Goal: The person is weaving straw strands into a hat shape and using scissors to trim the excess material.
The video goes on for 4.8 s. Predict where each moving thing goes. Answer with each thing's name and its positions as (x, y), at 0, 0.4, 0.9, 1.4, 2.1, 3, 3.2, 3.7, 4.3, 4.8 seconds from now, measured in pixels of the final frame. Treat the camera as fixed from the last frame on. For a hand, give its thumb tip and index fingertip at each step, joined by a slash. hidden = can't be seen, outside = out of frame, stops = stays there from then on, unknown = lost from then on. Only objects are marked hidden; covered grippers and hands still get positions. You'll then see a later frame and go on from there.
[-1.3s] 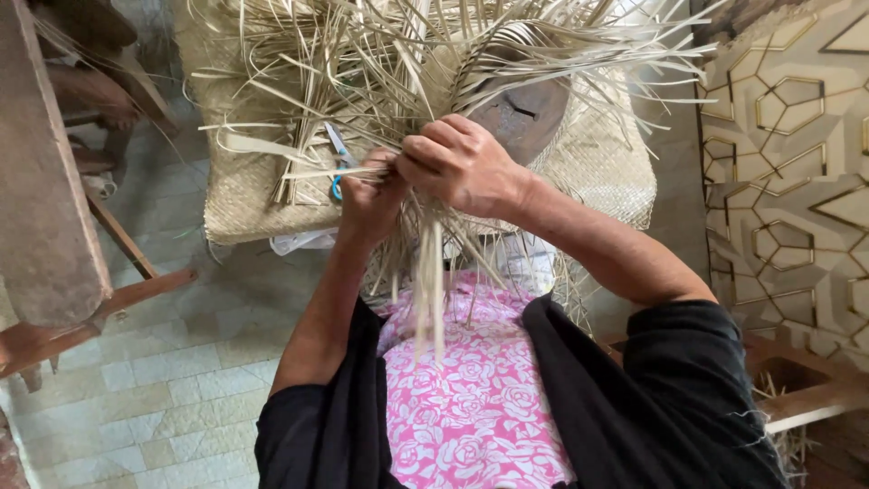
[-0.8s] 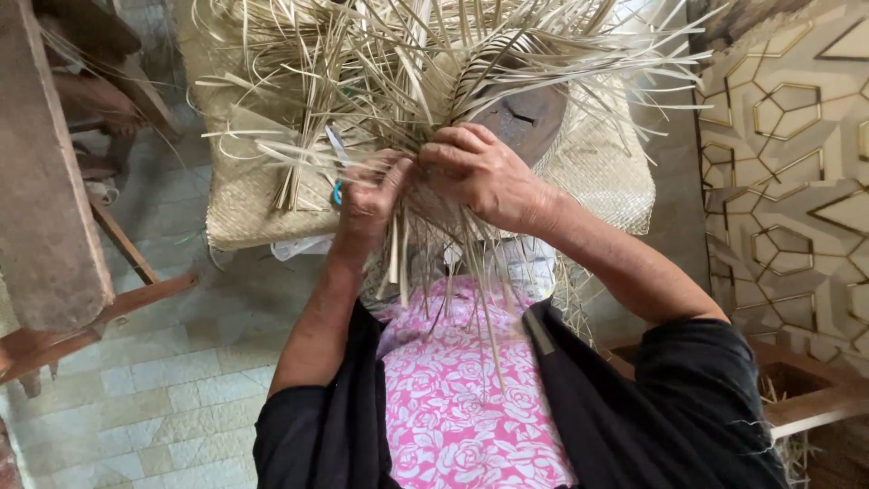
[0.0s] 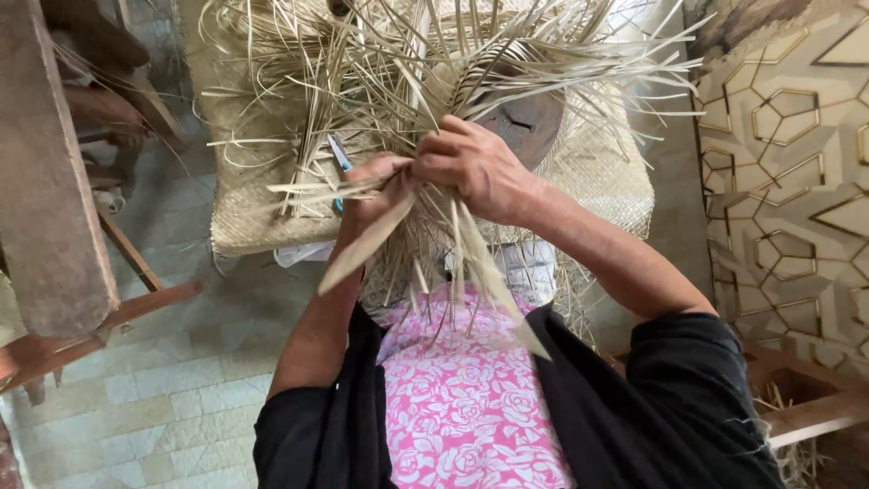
left hand: (416, 171)/(421, 165) (426, 164)/(423, 170) (428, 168)/(421, 170) (433, 158)/(427, 156) (423, 154)/(426, 160) (420, 147)/(418, 144) (435, 131)/(424, 124) (441, 146)/(433, 144) (444, 144)/(433, 144) (434, 151)/(437, 146)
right hand: (414, 180)/(421, 178) (422, 179)/(424, 175) (419, 168)/(414, 160) (431, 170)/(425, 162) (436, 176)/(436, 172) (422, 154)/(436, 154) (432, 156)/(433, 162) (437, 158)/(435, 152) (424, 144)/(439, 142) (452, 164)/(447, 163)

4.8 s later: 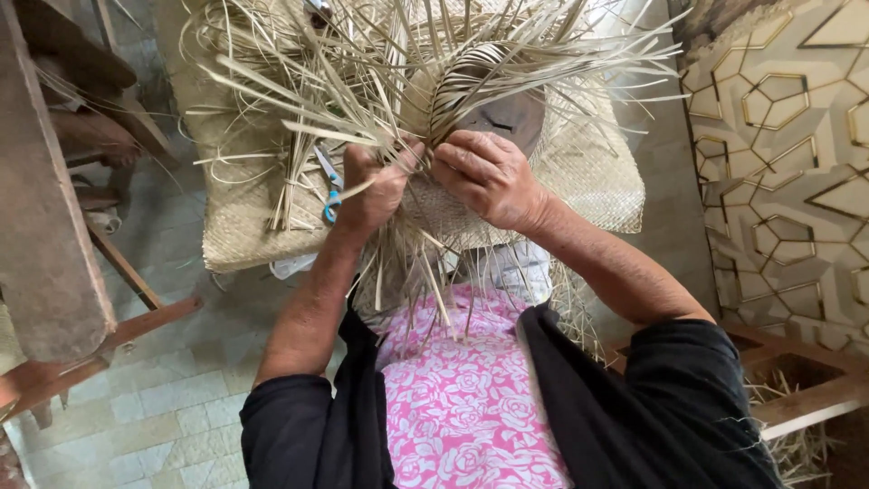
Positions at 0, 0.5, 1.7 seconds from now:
left hand: (419, 156)/(422, 152) (406, 159)/(419, 136) (415, 139)/(409, 149)
right hand: (433, 170)/(430, 170) (442, 132)/(452, 112) (444, 170)/(455, 123)

